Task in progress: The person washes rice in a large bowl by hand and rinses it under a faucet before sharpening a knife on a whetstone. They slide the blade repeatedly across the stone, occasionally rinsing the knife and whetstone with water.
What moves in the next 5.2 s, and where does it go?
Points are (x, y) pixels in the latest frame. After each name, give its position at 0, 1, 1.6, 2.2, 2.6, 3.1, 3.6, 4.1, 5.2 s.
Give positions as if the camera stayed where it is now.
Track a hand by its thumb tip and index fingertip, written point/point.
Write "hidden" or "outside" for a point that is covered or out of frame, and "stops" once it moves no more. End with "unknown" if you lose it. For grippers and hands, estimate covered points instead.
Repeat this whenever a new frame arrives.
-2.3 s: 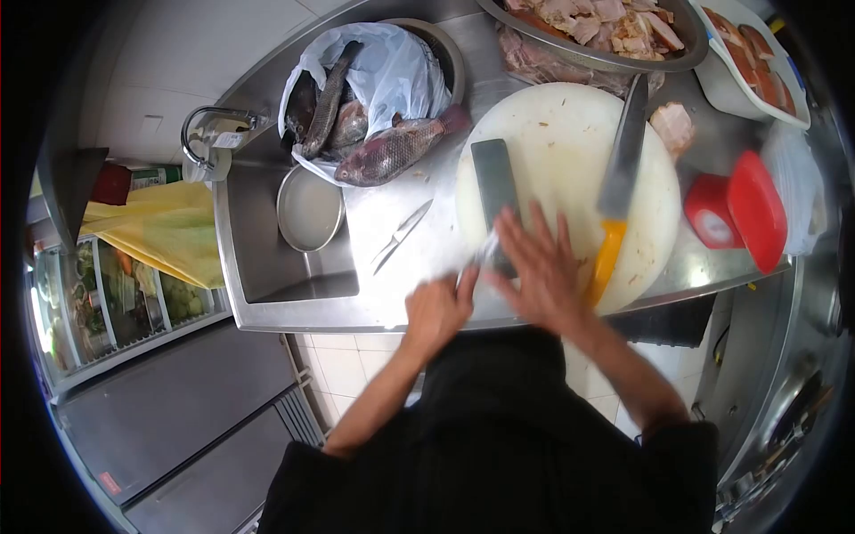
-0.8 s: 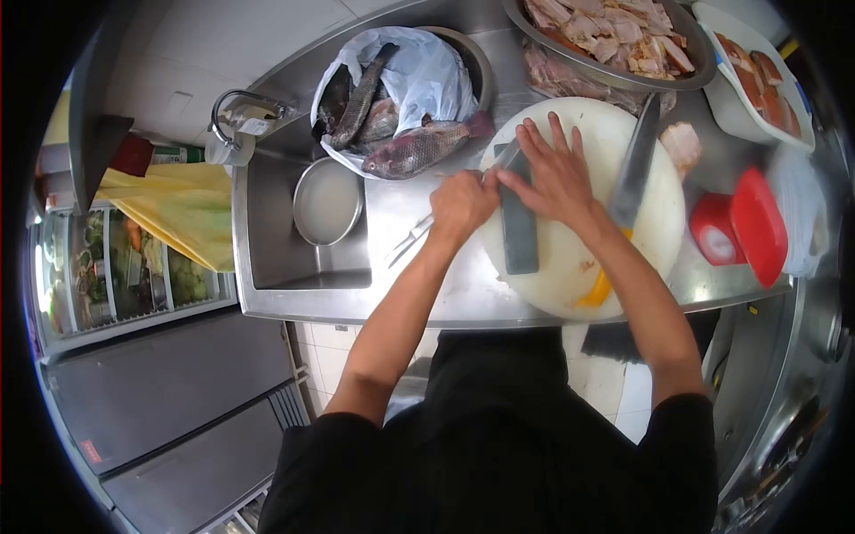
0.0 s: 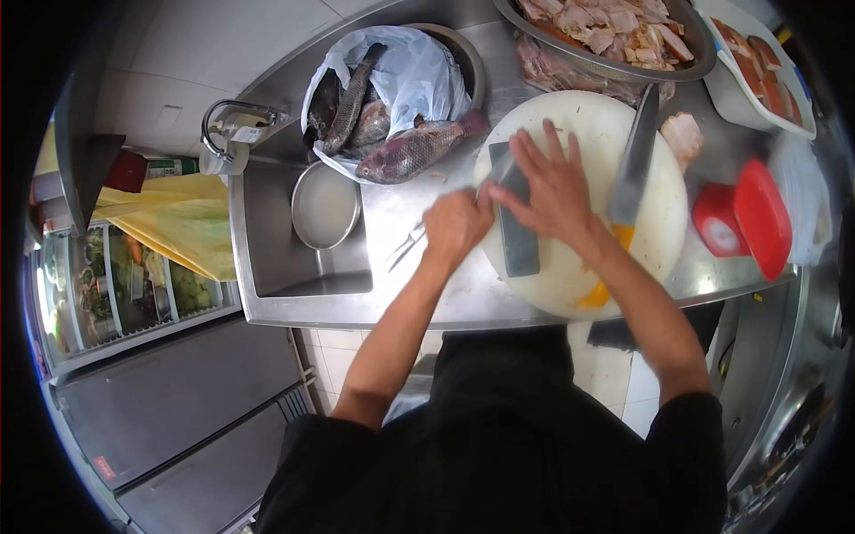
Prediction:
small steel knife: (490, 182) (482, 213) (483, 227) (473, 248) (488, 198) (489, 204) (488, 205) (486, 213) (483, 252)
left hand: (486, 189)/(473, 210) (480, 225)/(467, 229) (480, 238)/(462, 253) (472, 257)/(458, 273) (489, 204)/(470, 227) (487, 213)/(472, 237) (487, 215)/(470, 240) (484, 222)/(468, 246) (479, 259)/(465, 281)
right hand: (495, 190)/(520, 136) (516, 217)/(529, 177) (502, 240)/(525, 196) (489, 259)/(514, 210) (506, 211)/(530, 164) (506, 220)/(529, 173) (504, 222)/(527, 175) (502, 230)/(524, 181) (497, 267)/(520, 219)

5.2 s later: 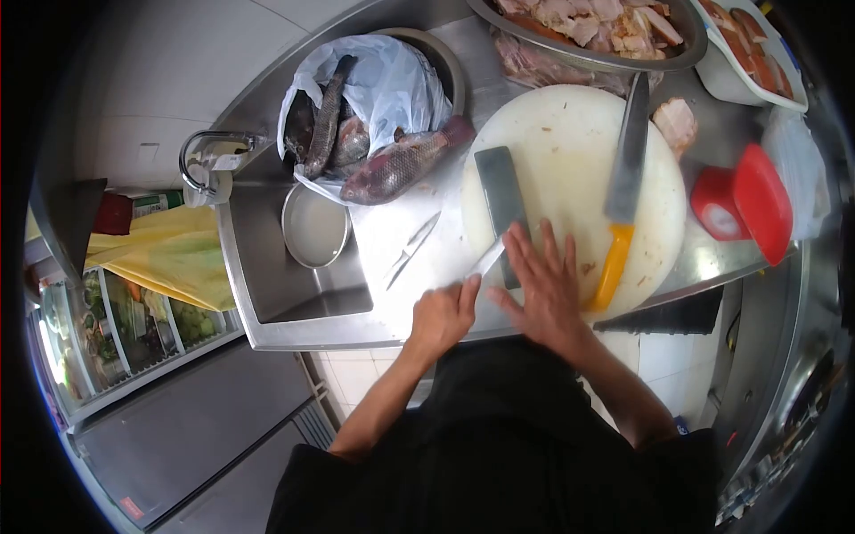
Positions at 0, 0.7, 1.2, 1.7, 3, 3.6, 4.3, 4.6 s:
small steel knife: (480, 268) (481, 182) (485, 182) (486, 180) (483, 270) (483, 241) (482, 179) (481, 249)
left hand: (477, 275)/(464, 296) (482, 188)/(469, 220) (486, 187)/(473, 216) (486, 185)/(472, 217) (479, 271)/(467, 299) (478, 246)/(463, 273) (479, 196)/(465, 231) (477, 254)/(464, 288)
right hand: (496, 283)/(515, 232) (495, 194)/(514, 144) (499, 195)/(520, 146) (500, 196)/(520, 146) (499, 283)/(517, 234) (496, 255)/(516, 207) (495, 205)/(514, 154) (496, 269)/(515, 218)

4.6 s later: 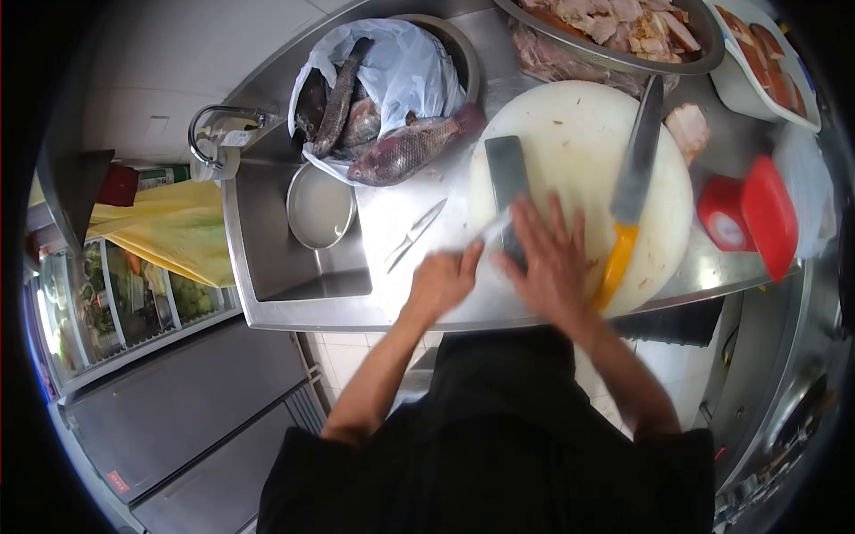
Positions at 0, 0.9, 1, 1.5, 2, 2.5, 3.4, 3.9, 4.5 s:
small steel knife: (485, 236) (485, 247) (489, 227) (491, 166) (494, 171) (421, 229) (398, 271) (412, 261) (487, 204)
left hand: (481, 242)/(466, 276) (480, 250)/(468, 281) (482, 232)/(467, 266) (494, 167)/(478, 188) (496, 187)/(477, 184) (398, 265)/(421, 277) (392, 311)/(410, 313) (405, 300)/(424, 291) (484, 216)/(480, 225)
right hand: (499, 258)/(521, 208) (496, 269)/(521, 218) (496, 247)/(523, 197) (503, 185)/(532, 132) (516, 177)/(534, 126) (433, 195)/(426, 179) (395, 240)/(391, 225) (426, 224)/(427, 211) (513, 217)/(515, 163)

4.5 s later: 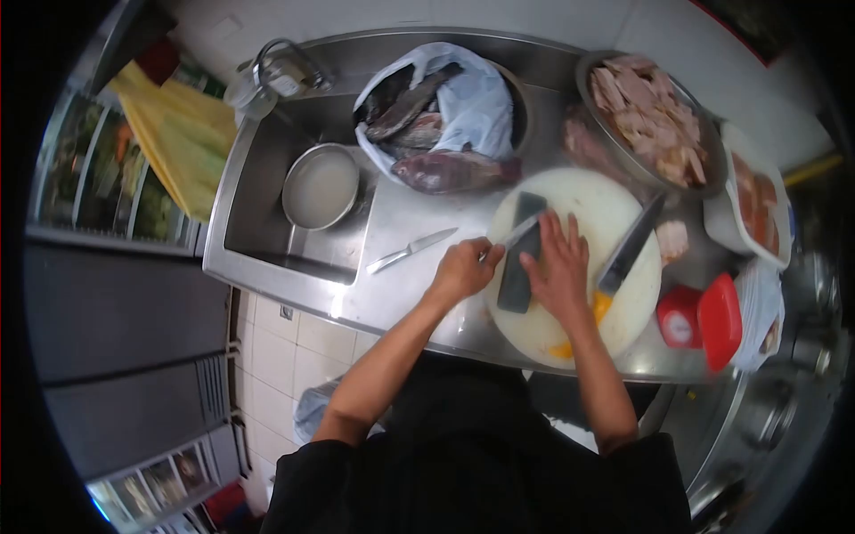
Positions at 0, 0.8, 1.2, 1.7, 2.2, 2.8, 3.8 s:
small steel knife: (508, 240) (506, 242) (497, 259) (496, 254) (500, 244) (520, 207) (518, 207)
left hand: (501, 248)/(490, 256) (501, 249)/(482, 259) (491, 268)/(471, 279) (488, 263)/(467, 277) (496, 253)/(472, 265) (515, 212)/(495, 224) (515, 211)/(496, 223)
right hand: (526, 257)/(545, 217) (507, 260)/(541, 223) (499, 284)/(533, 243) (501, 279)/(532, 237) (508, 269)/(538, 229) (522, 222)/(553, 189) (519, 222)/(549, 188)

